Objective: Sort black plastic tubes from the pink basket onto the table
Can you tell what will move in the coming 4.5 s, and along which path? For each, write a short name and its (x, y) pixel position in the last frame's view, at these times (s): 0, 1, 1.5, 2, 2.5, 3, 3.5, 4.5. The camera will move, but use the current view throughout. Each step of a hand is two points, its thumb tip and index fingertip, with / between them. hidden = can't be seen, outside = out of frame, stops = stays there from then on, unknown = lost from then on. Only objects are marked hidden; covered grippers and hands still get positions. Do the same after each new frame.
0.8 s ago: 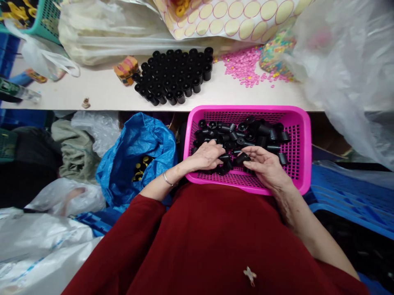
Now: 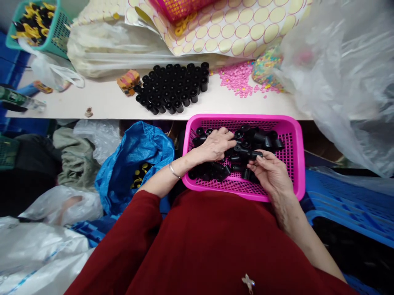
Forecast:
black plastic tube: (255, 155) (255, 157) (268, 156) (287, 155) (264, 154) (234, 114) (209, 97) (209, 97)
left hand: (222, 148)/(229, 149) (247, 143)/(237, 141) (250, 137)/(250, 136) (265, 153)/(270, 143) (257, 161)/(264, 151) (233, 122)/(226, 114) (216, 131)/(214, 125) (227, 119)/(222, 127)
right hand: (254, 156)/(257, 152) (248, 161)/(254, 153) (260, 156)/(269, 152) (280, 158)/(289, 149) (265, 158)/(270, 145) (229, 115)/(228, 104) (224, 116)/(220, 115) (234, 142)/(234, 134)

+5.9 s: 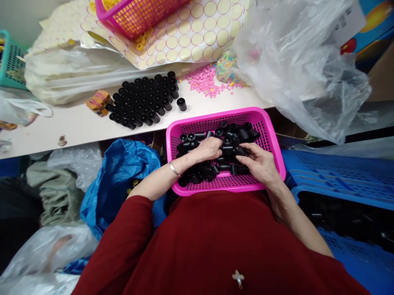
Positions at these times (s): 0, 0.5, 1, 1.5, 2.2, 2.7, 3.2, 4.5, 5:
black plastic tube: (242, 152) (237, 152) (237, 153) (224, 144) (166, 115) stops
black plastic tube: hidden hidden hidden hidden hidden hidden (197, 150) (237, 153) (236, 152)
left hand: (220, 153)/(219, 151) (221, 145)/(222, 142) (222, 145)/(222, 144) (221, 142)/(223, 141) (174, 120)/(173, 122) (172, 120)/(167, 124) (198, 114)/(213, 135) (211, 138)/(213, 136) (222, 138)/(219, 138)
right hand: (236, 155)/(236, 147) (233, 155)/(231, 147) (233, 155)/(229, 147) (219, 148)/(226, 141) (204, 133)/(211, 134) (214, 145)/(220, 147) (195, 155)/(194, 145) (230, 157)/(232, 150) (228, 154)/(229, 147)

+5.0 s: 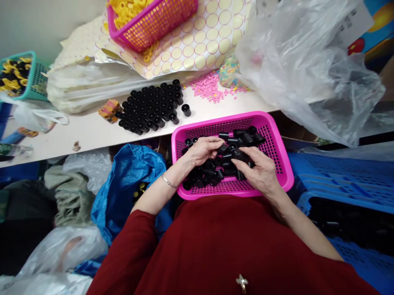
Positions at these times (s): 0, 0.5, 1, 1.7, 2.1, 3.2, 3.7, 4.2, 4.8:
black plastic tube: (241, 156) (237, 156) (236, 154) (243, 154) (238, 156) (226, 156) (154, 137) (124, 132) (124, 132)
left hand: (226, 142)/(223, 142) (231, 144)/(225, 145) (226, 144)/(224, 146) (222, 142)/(225, 145) (226, 157)/(224, 150) (233, 163)/(232, 156) (170, 134)/(163, 133) unknown
right hand: (234, 159)/(234, 151) (233, 158)/(231, 152) (228, 157)/(232, 154) (235, 156)/(239, 150) (233, 158)/(234, 151) (228, 158)/(227, 149) (228, 152)/(232, 149) (228, 154)/(231, 154) (219, 145)/(217, 148)

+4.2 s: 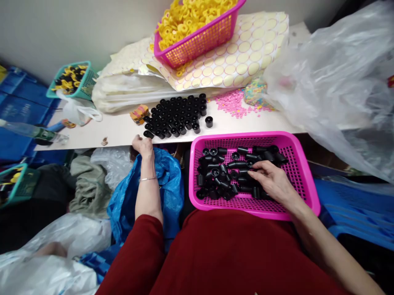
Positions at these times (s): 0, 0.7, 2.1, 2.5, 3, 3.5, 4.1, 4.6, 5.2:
black plastic tube: hidden hidden hidden (264, 177) (265, 177) (272, 171) (268, 172) (260, 172) (254, 172)
right hand: (248, 170)/(250, 169) (237, 159)/(234, 161) (249, 190)/(238, 180) (259, 178)/(256, 173) (262, 179)/(257, 174) (263, 173)/(267, 167) (257, 176)/(260, 168) (248, 176)/(249, 166) (246, 176)/(247, 168)

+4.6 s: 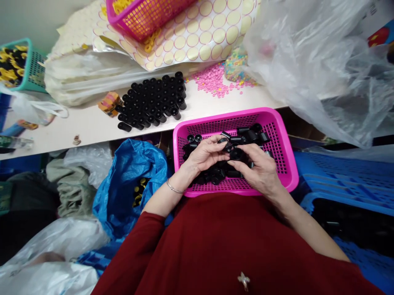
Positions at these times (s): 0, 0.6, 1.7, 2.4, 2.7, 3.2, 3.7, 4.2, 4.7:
black plastic tube: (239, 155) (233, 156) (138, 130) (142, 123) stops
black plastic tube: hidden hidden hidden hidden hidden (214, 145) (217, 152) (225, 153) (219, 155)
left hand: (229, 145)/(226, 141) (234, 152)/(227, 142) (148, 130)/(136, 128) (171, 136)/(172, 132) (188, 150)/(189, 150) (182, 147)/(188, 140) (205, 147)/(206, 141) (216, 159)/(213, 147) (216, 161)/(219, 156)
right hand: (231, 159)/(232, 149) (229, 159)/(230, 151) (222, 163)/(223, 157) (209, 152)/(207, 153) (205, 150)/(202, 150) (212, 158)/(211, 148) (211, 160)/(214, 147) (219, 159)/(220, 147) (216, 160)/(212, 156)

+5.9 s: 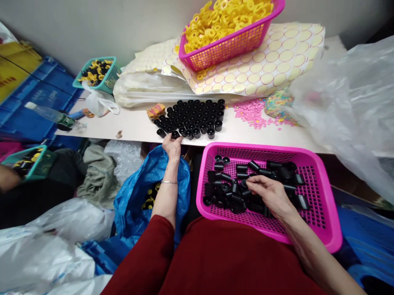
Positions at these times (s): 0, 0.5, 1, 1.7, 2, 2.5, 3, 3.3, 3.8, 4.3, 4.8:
black plastic tube: (161, 134) (158, 125) hidden hidden hidden hidden hidden hidden hidden hidden hidden
black plastic tube: hidden hidden hidden (250, 193) (250, 190) (252, 186) (263, 190) (271, 189) (265, 190) (261, 186) (230, 175)
left hand: (181, 137)/(178, 136) (160, 123)/(153, 128) (162, 113)/(159, 114) (221, 166)/(225, 166) (227, 175)/(231, 178) (221, 178)/(226, 180) (236, 191)/(239, 188) (251, 175)/(250, 170) (251, 172)/(247, 170) (264, 193)/(261, 182) (243, 178)/(235, 166)
right hand: (244, 181)/(247, 182) (241, 181)/(244, 185) (248, 185)/(251, 189) (254, 197)/(251, 192) (250, 187)/(247, 185) (253, 186)/(250, 182) (266, 187)/(260, 185) (274, 190)/(270, 183) (264, 196)/(268, 189) (260, 194)/(267, 189) (249, 191)/(247, 184)

